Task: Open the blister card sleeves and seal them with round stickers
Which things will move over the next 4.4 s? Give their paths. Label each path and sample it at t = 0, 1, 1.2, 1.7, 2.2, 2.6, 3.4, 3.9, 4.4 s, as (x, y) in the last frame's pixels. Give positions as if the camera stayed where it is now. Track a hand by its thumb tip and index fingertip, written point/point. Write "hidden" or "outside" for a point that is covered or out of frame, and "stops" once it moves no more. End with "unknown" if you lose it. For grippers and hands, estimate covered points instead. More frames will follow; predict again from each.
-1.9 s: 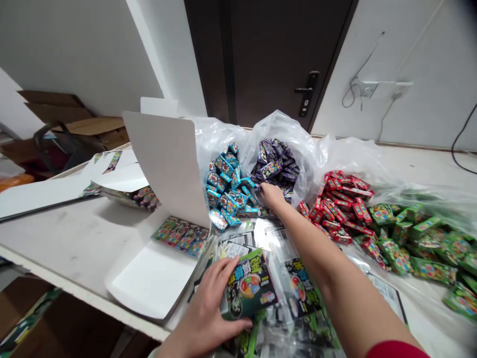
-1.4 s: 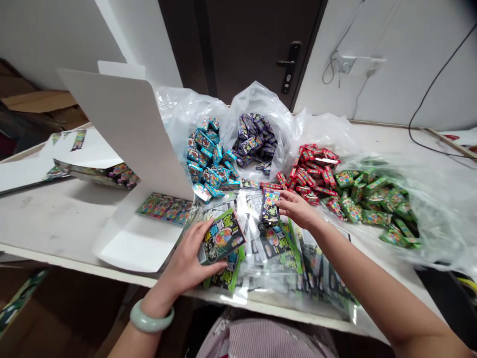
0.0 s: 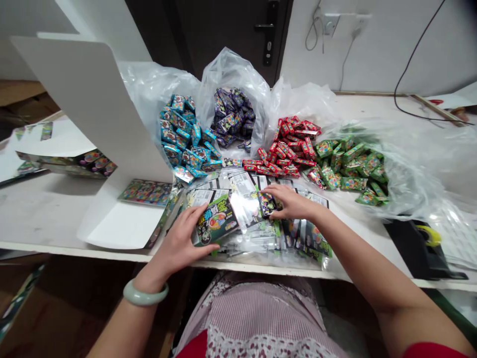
black and green printed card sleeve: (216, 220) (222, 223) (205, 218) (197, 216) (199, 218) (209, 222) (232, 233) (240, 247) (243, 255)
small blue packet: hidden (204, 165) (204, 165) (208, 162) (251, 189) (256, 202) hidden hidden hidden
left hand: (216, 242)/(208, 205) (224, 247)/(215, 202) (212, 242)/(199, 199) (199, 240)/(184, 200) (201, 239)/(189, 203) (209, 245)/(200, 205) (230, 259)/(225, 214) (245, 253)/(233, 226) (225, 228)/(219, 213)
right hand: (273, 218)/(262, 193) (243, 224)/(230, 205) (227, 175)/(223, 173) (210, 154)/(217, 151) (260, 193)/(268, 193) (266, 219)/(248, 195) (259, 244)/(241, 211) (258, 229)/(250, 218) (255, 234)/(262, 211)

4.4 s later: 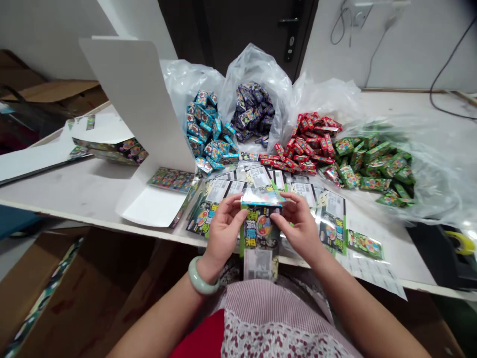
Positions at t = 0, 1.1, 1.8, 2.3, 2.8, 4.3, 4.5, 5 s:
black and green printed card sleeve: (261, 237) (266, 251) (267, 252) (263, 246) (268, 242) (302, 244) (301, 245) (297, 248)
left hand: (244, 212)/(239, 198) (256, 216)/(254, 217) (251, 230)/(256, 226) (247, 217)/(250, 214) (262, 209)/(261, 208) (308, 211)/(303, 211) (306, 210)/(303, 212) (296, 216)/(294, 216)
right hand: (273, 220)/(280, 199) (273, 220)/(276, 220) (277, 230)/(274, 229) (343, 207)/(335, 203) (310, 219)/(315, 204) (343, 204)/(341, 204) (352, 199)/(351, 202) (326, 210)/(326, 214)

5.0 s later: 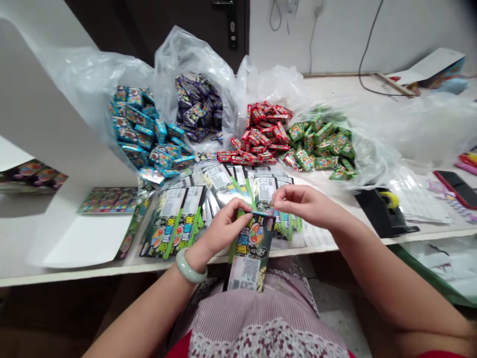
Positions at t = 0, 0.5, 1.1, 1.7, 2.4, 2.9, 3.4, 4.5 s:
black and green printed card sleeve: (250, 252) (237, 257) (233, 259) hidden (86, 211) (98, 206) stops
white sheet of round stickers: (319, 234) (319, 234) (319, 234) (319, 234) (319, 234) (319, 234) (321, 216) (336, 174)
left hand: (252, 215)/(250, 215) (243, 223)/(239, 218) (242, 224)/(235, 218) (34, 234)/(9, 216) (107, 217)/(111, 209) (287, 205)/(290, 201) (310, 189)/(308, 186) (330, 167)/(328, 152)
right hand: (275, 203)/(278, 206) (244, 214)/(250, 218) (240, 216)/(247, 215) (254, 211)/(251, 213) (253, 230)/(252, 233) (329, 196)/(327, 190) (332, 193)/(331, 188) (367, 170)/(367, 161)

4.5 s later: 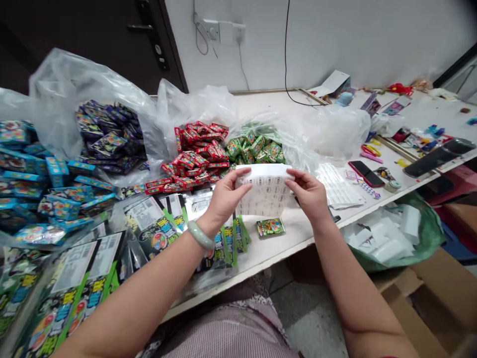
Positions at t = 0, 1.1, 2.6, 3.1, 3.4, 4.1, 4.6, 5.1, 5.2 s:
white sheet of round stickers: (264, 190) (188, 297) (194, 301) (186, 308) (190, 295) (192, 295) (227, 255) (259, 236) (262, 238)
left hand: (252, 187)/(250, 171) (176, 244)/(174, 248) (178, 254)/(178, 254) (174, 255)/(171, 265) (175, 254)/(175, 255) (179, 255)/(182, 252) (220, 230)/(212, 229) (247, 215)/(245, 213) (250, 215)/(249, 214)
right hand: (286, 182)/(286, 173) (231, 236)/(237, 245) (222, 251)/(233, 255) (222, 254)/(234, 259) (224, 253)/(236, 258) (226, 252)/(237, 256) (274, 232)/(268, 218) (281, 239)/(278, 224) (276, 239)/(272, 225)

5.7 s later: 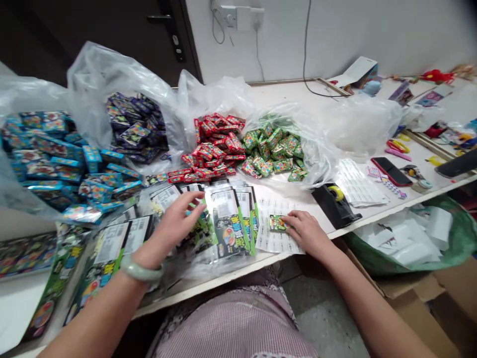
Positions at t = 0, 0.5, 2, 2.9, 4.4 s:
black and green printed card sleeve: (170, 204) (170, 204) (167, 241) (163, 234) (175, 271)
left hand: (206, 206)/(206, 198) (183, 265)/(187, 237) (156, 249)/(168, 225) (150, 218)/(165, 211) (141, 243)/(149, 235)
right hand: (289, 229)/(283, 221) (193, 216)/(187, 206) (167, 238)/(170, 238) (169, 233)/(181, 225) (186, 289)/(205, 276)

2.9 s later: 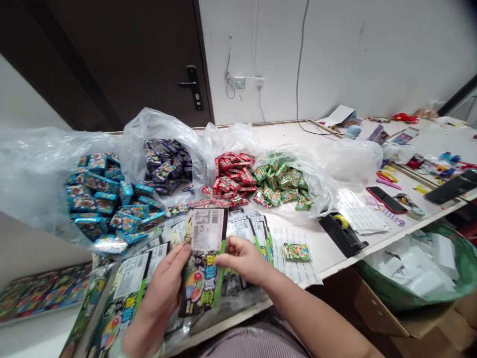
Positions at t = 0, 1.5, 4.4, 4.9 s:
black and green printed card sleeve: (203, 261) (210, 300) hidden hidden
left hand: (196, 245)/(199, 239) (185, 269)/(186, 262) unknown
right hand: (214, 259)/(217, 252) (219, 320)/(235, 306) unknown

